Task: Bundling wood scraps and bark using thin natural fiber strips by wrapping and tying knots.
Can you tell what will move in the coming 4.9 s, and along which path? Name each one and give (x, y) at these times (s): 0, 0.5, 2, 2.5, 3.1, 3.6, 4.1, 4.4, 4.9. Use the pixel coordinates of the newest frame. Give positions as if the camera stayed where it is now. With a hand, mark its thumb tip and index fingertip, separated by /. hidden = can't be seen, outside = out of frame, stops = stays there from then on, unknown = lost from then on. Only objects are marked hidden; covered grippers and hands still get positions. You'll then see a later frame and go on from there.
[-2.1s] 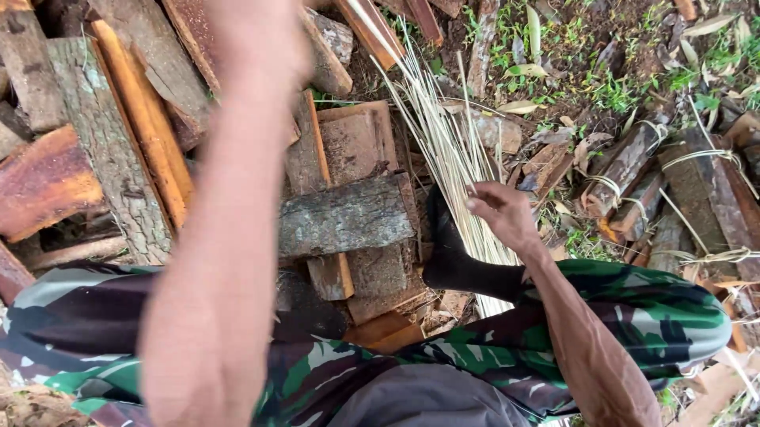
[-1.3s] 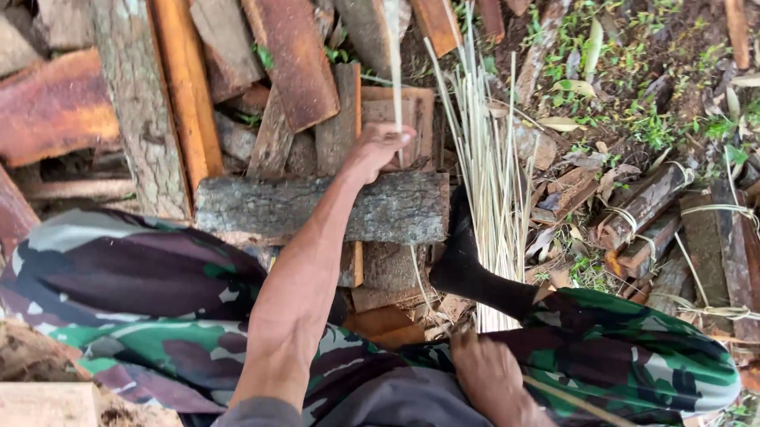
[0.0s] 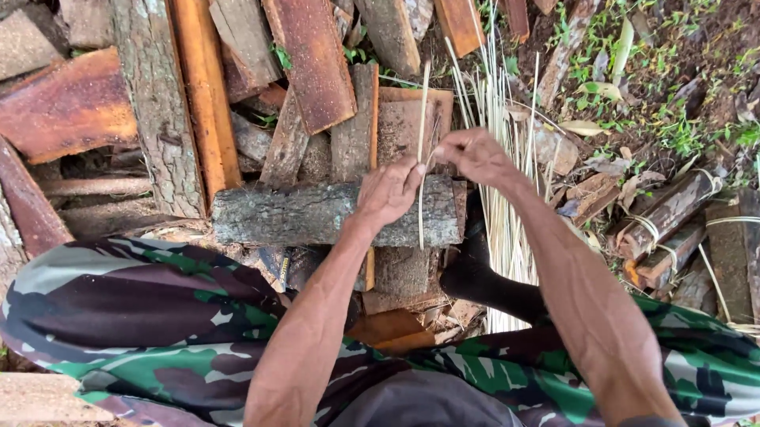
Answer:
bundle of wood scraps with grey bark: (337, 213) (337, 213) (333, 223) (328, 231) (322, 222) (318, 219) (311, 237) stops
thin pale fiber strip: (422, 199) (423, 283) (422, 224) (421, 242) (419, 216) (420, 224) (412, 216) (410, 199) (411, 236)
left hand: (417, 171)/(414, 177) (416, 170)/(422, 171) (422, 185)/(413, 195) (422, 189)/(416, 196) (418, 239)/(421, 168) (433, 244)/(421, 173) (417, 191)/(421, 189) (426, 171)/(420, 176) (402, 143)/(404, 137)
right hand: (438, 148)/(437, 160) (460, 378)/(471, 379) (428, 260)/(428, 265) (434, 324)/(427, 288) (438, 249)/(424, 217) (425, 180)/(436, 175) (417, 228)/(420, 216) (409, 224)/(401, 229) (444, 187)/(429, 182)

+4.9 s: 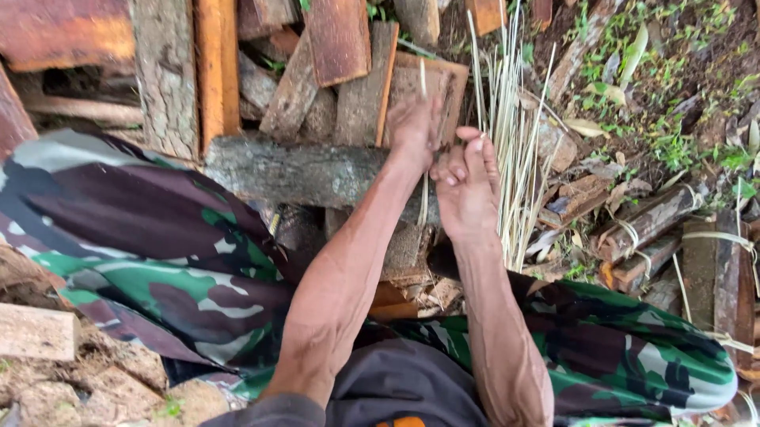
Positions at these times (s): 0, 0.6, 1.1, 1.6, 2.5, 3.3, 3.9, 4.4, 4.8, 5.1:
bundle of wood scraps with grey bark: (332, 177) (332, 177) (345, 188) (342, 184) (338, 183) (334, 149) (341, 157) (336, 156) (332, 150) (335, 149)
thin pale fiber strip: (424, 196) (424, 192) (426, 201) (425, 192) (430, 192) (443, 220) (443, 211) (446, 224) (444, 216) (445, 216)
left hand: (425, 106)/(428, 100) (430, 92)/(435, 95) (427, 158)/(429, 156) (433, 201)/(436, 185) (433, 199)/(436, 174) (429, 215)/(437, 215) (429, 221)/(438, 215) (430, 223)/(438, 222) stops
right hand: (475, 141)/(462, 133) (441, 165)/(428, 169) (385, 254)/(381, 249) (395, 240)/(388, 236) (467, 152)/(440, 143) (472, 234)/(464, 239) (464, 206)/(467, 198) (466, 241)/(451, 237) (480, 219)/(474, 214) (463, 220)/(464, 222)

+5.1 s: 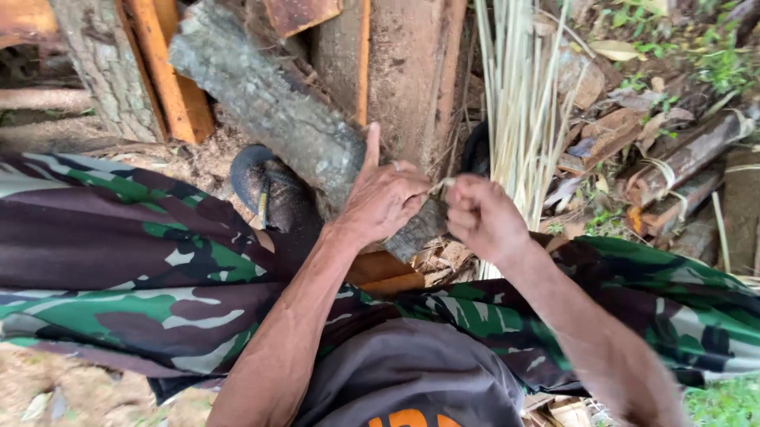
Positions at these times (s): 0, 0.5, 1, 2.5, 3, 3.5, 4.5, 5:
bundle of wood scraps with grey bark: (303, 125) (303, 125) (312, 123) (322, 116) (316, 116) (308, 125) stops
thin pale fiber strip: (437, 186) (438, 185) (422, 205) (407, 200) (404, 203) (404, 207) (415, 222) (406, 210)
left hand: (418, 193)/(428, 194) (416, 191)/(428, 189) (418, 175)/(430, 130) (419, 215)/(404, 207) (421, 221)/(397, 214) (419, 224)/(396, 209) (415, 221)/(406, 202) (419, 227)/(404, 188)
right hand: (458, 189)/(459, 191) (480, 191)/(471, 183) (431, 166)/(429, 174) (411, 197)/(410, 189) (413, 197)/(396, 193) (413, 196)/(409, 199) (427, 238)/(394, 231) (414, 198)/(404, 181)

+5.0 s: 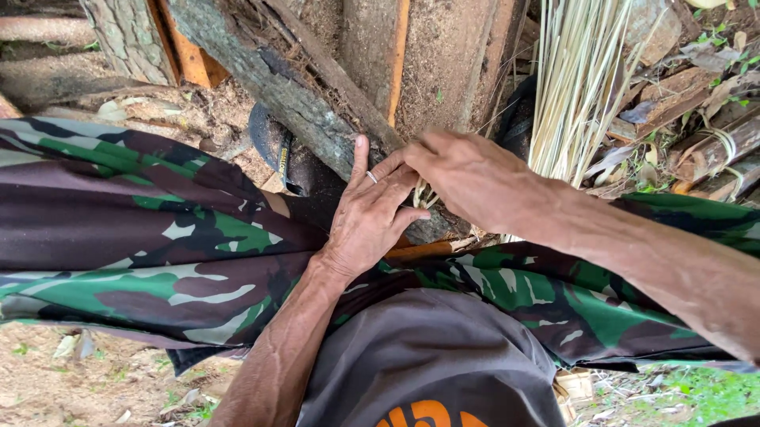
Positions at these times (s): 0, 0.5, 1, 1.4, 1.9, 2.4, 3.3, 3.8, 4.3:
left hand: (436, 214)/(422, 170) (435, 210)/(421, 169) (434, 206)/(417, 159) (433, 207)/(420, 165) (428, 201)/(419, 159) (438, 200)/(422, 152) (437, 206)/(410, 157) (437, 203)/(405, 151) (434, 198)/(403, 174)
right hand: (434, 179)/(422, 159) (440, 180)/(428, 171) (438, 171)/(424, 171) (435, 170)/(422, 173) (433, 172)/(424, 164) (435, 177)/(423, 170) (440, 171)/(424, 168) (435, 159)/(432, 159) (433, 174)/(434, 168)

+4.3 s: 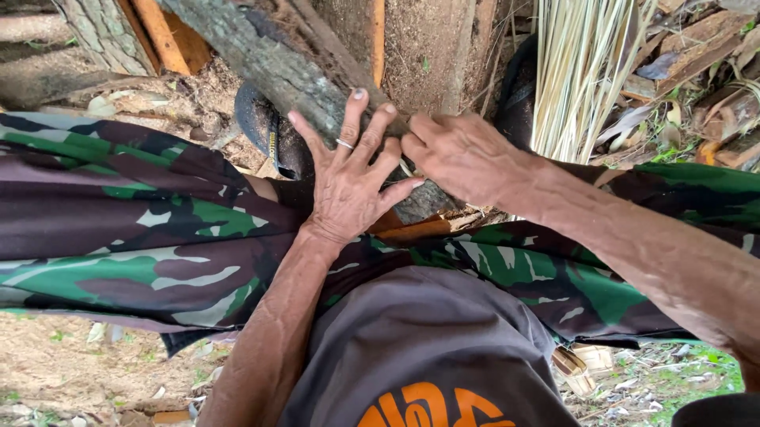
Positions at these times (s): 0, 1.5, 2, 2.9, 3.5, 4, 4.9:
bundle of wood scraps with grey bark: (299, 69) (313, 63) (317, 61) (316, 61) (308, 77) (295, 87) (323, 22)
thin pale fiber strip: (406, 167) (150, 73) stops
left hand: (426, 174)/(394, 150) (425, 176)/(419, 137) (434, 174)/(422, 129) (435, 169)/(427, 136) (262, 71)/(212, 54) (181, 30)/(262, 37) outside
right hand: (428, 150)/(429, 143) (416, 217)/(441, 169) (416, 209)/(440, 143) (428, 207)/(438, 159) (397, 59)/(427, 21) (232, 88)/(293, 1) (525, 80)/(518, 82)

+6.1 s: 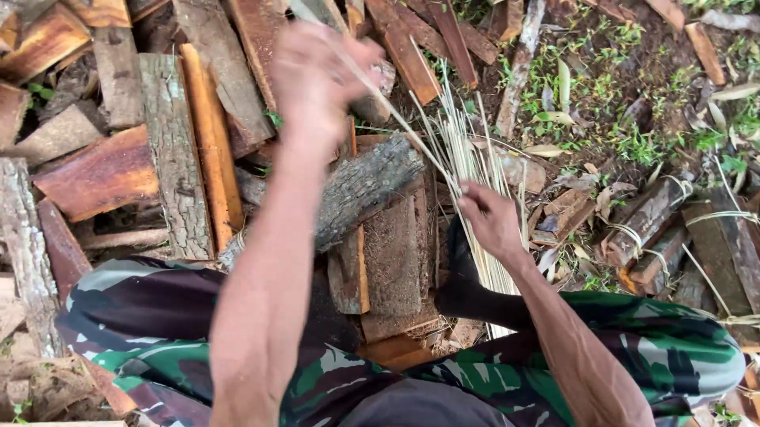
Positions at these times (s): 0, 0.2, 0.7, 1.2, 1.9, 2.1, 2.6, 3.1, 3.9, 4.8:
bundle of wood scraps with grey bark: (329, 202) (329, 202) (329, 202) (329, 202) (322, 213) (318, 212) (319, 223) (321, 224) (327, 209) (327, 208)
thin pale fiber strip: (410, 130) (371, 132) (418, 205) (413, 219) (390, 171) (371, 142) (410, 219) (380, 181) (388, 181) (390, 190)
left hand: (334, 63)/(329, 42) (218, 22)/(224, 17) (336, 117)/(336, 106) (354, 126)/(362, 124) (399, 187)/(365, 140) (404, 197)/(376, 147) (388, 178)/(371, 145) (373, 171)/(369, 150) (386, 171)/(372, 158) (381, 164)/(375, 153)
right hand: (459, 198)/(458, 182) (469, 195)/(463, 194) (476, 230)/(479, 234) (498, 265)/(508, 263) (385, 117)/(392, 117) (402, 156)/(408, 160) (531, 239)/(517, 250) (373, 131)/(382, 136) (377, 148)/(385, 152) (389, 148)/(402, 154)

